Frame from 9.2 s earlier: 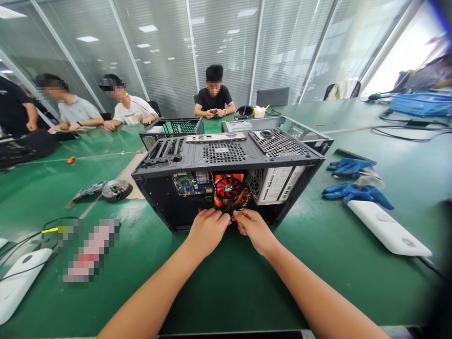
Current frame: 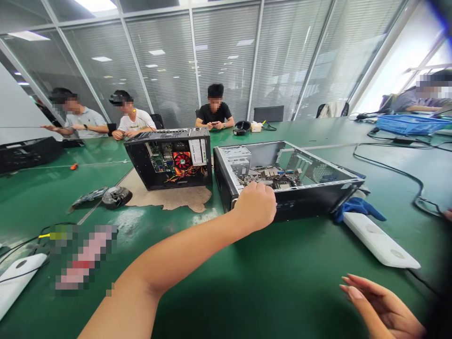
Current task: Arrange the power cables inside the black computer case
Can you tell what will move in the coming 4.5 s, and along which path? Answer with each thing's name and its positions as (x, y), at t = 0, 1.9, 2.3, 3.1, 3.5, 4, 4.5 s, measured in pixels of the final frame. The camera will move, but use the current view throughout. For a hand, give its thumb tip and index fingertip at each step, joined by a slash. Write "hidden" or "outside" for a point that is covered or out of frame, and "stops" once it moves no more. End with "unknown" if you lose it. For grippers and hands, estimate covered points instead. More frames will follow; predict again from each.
open computer case with silver interior: (284, 182) (267, 228) (265, 232) (249, 239) stops
black motherboard: (272, 178) (272, 178) (272, 178) (272, 178) (249, 256) (248, 255) (248, 229)
left hand: (275, 204)/(266, 197) (210, 287)/(207, 297) (204, 290)/(203, 305) (203, 287)/(199, 280) (219, 231)/(220, 222) (225, 224)/(220, 232) (229, 194)/(218, 199)

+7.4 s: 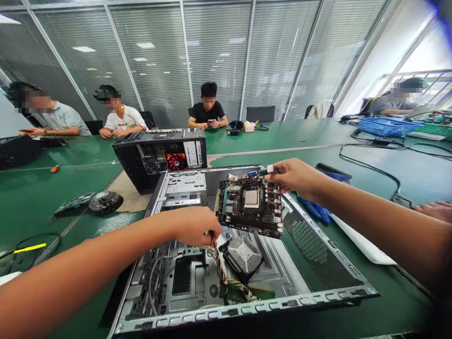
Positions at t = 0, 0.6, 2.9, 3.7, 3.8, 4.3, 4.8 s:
black motherboard: (250, 203) (248, 210) (231, 217) (232, 218) stops
beige cable bundle: (220, 266) (214, 267) (217, 266) (217, 266) (217, 266) (213, 260) (207, 249)
left hand: (211, 243)/(213, 248) (207, 239)/(200, 241) (219, 246)/(217, 235) (219, 251)/(213, 236) (220, 255)/(212, 238) (202, 264)/(197, 255) (221, 233)/(219, 230)
right hand: (259, 181)/(273, 181) (267, 190)/(271, 188) unknown

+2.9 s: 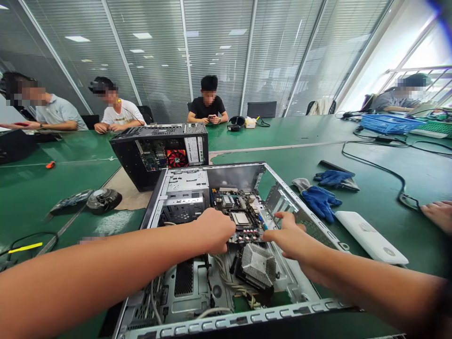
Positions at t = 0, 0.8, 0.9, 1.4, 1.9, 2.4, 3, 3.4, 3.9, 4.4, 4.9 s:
beige cable bundle: (222, 268) (222, 268) (222, 268) (221, 264) (217, 254) stops
thin dark wire with connector: hidden hidden hidden (222, 218) (222, 226) (232, 197) (241, 165) (234, 168) (223, 191) (224, 190) (226, 194)
left hand: (227, 247)/(224, 235) (226, 253)/(219, 237) (228, 257)/(218, 239) (210, 267)/(203, 257) (232, 237)/(229, 233) (213, 167)/(209, 166) (208, 173)/(205, 171) (209, 178)/(207, 174) (218, 183)/(223, 173) (220, 188)/(221, 189) (222, 191)/(220, 195)

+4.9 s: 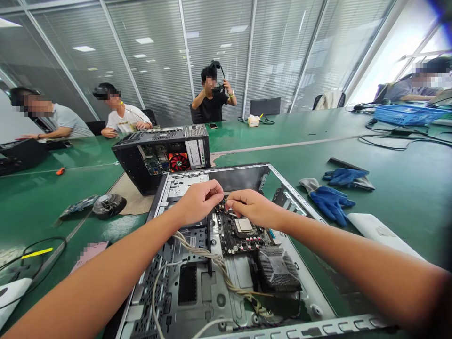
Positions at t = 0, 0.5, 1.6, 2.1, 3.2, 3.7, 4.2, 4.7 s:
thin dark wire with connector: (227, 200) (225, 206) (225, 209) (224, 207) (227, 204) (227, 199) (228, 202) (228, 197)
left hand: (222, 197)/(221, 201) (223, 204)/(223, 205) (223, 209)/(221, 209) (225, 204)/(222, 207) (226, 202)/(221, 206) (227, 202)/(223, 201) (225, 204)/(224, 202) (223, 199)/(224, 198)
right hand: (228, 204)/(233, 213) (227, 214)/(230, 220) (225, 219)/(229, 224) (225, 211)/(227, 217) (227, 210)/(230, 218) (227, 207)/(231, 213) (226, 205)/(230, 211) (228, 199)/(230, 205)

